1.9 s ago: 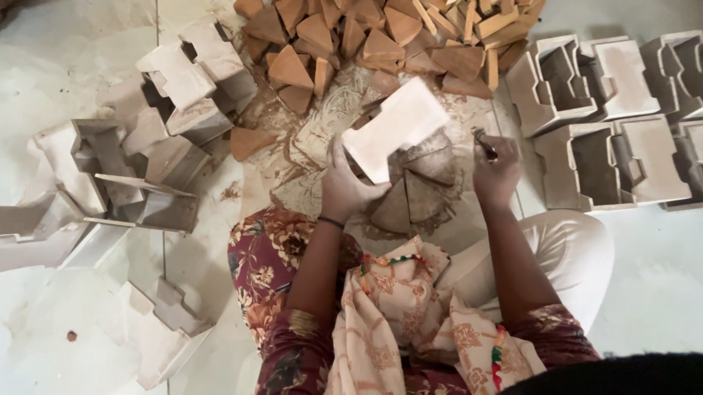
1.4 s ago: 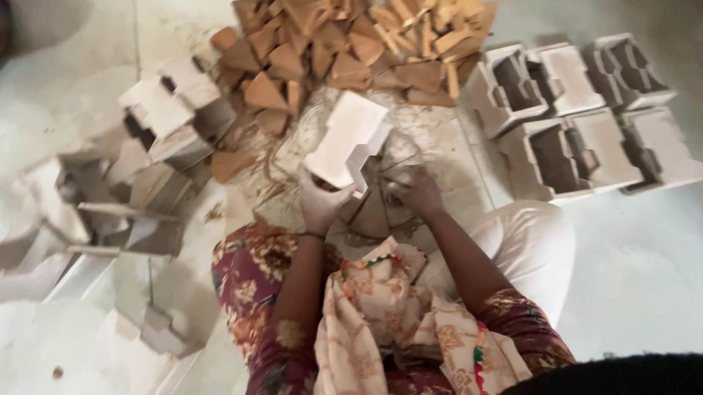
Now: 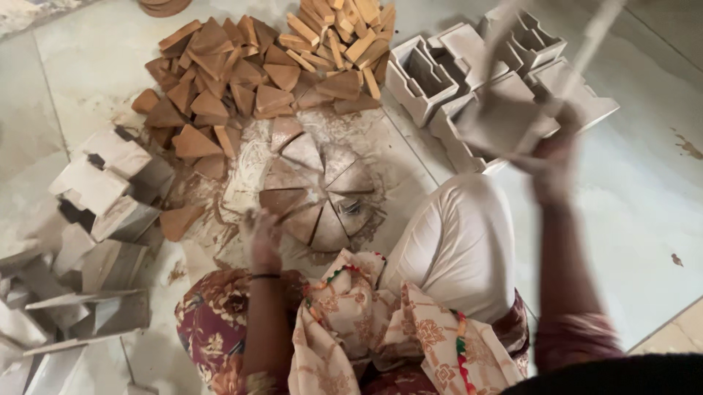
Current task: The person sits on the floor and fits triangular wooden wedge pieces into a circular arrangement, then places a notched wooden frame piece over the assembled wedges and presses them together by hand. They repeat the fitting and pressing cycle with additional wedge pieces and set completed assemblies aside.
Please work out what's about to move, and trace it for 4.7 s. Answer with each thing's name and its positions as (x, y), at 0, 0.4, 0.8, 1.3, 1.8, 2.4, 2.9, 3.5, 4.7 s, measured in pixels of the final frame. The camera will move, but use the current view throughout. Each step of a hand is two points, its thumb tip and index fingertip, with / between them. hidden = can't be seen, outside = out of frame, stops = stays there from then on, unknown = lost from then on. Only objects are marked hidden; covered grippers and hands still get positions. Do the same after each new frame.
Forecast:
notched pale wooden frame piece: (522, 99) (572, 242) (567, 247) (557, 220) (536, 210) (530, 196) stops
notched pale wooden frame piece: (90, 318) (90, 318) (90, 318) (90, 318) (90, 318) (90, 318) (90, 318) (87, 340) (309, 213)
left hand: (263, 210)/(250, 204) (240, 217)/(232, 210) (216, 232)/(208, 227) (211, 238)/(210, 230) (229, 225)/(224, 222) (228, 204)/(218, 205) (118, 299)/(61, 342) (74, 371)/(80, 364) (273, 216)/(281, 215)
right hand: (510, 163)/(555, 112) (621, 255)/(588, 230) (581, 234)/(618, 226) (539, 234)/(524, 208) (524, 205)/(522, 185) (456, 148)/(460, 136) (366, 234)/(361, 201) (378, 228)/(374, 217) (351, 221)/(338, 198)

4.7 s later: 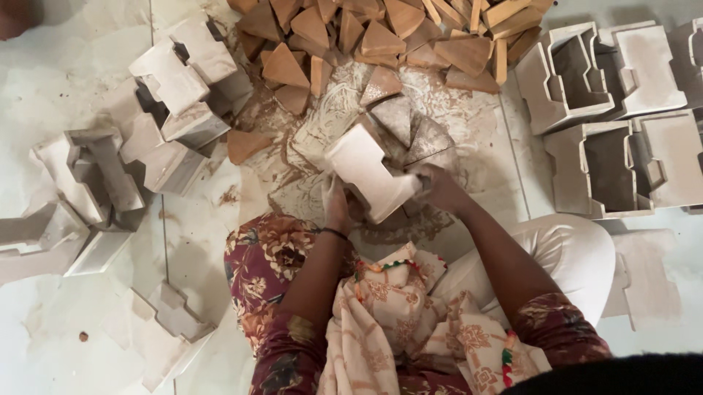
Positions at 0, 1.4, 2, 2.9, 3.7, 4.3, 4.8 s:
notched pale wooden frame piece: (371, 173) (410, 176) (415, 186) (414, 180) (415, 171) (422, 163) (422, 164)
small dark piece of sandpaper: hidden (391, 197) hidden hidden hidden (394, 171) (393, 171)
left hand: (336, 165)/(344, 165) (394, 222)/(353, 184) (417, 237)/(366, 185) (413, 227)/(366, 179) (418, 212)/(367, 167) (416, 209)/(369, 162) (416, 208)/(372, 163)
right hand: (413, 199)/(408, 171) (384, 220)/(387, 202) (439, 180)/(442, 176) (414, 175)/(423, 175) (438, 153)/(443, 154) (413, 168)/(421, 166) (407, 161)/(413, 163)

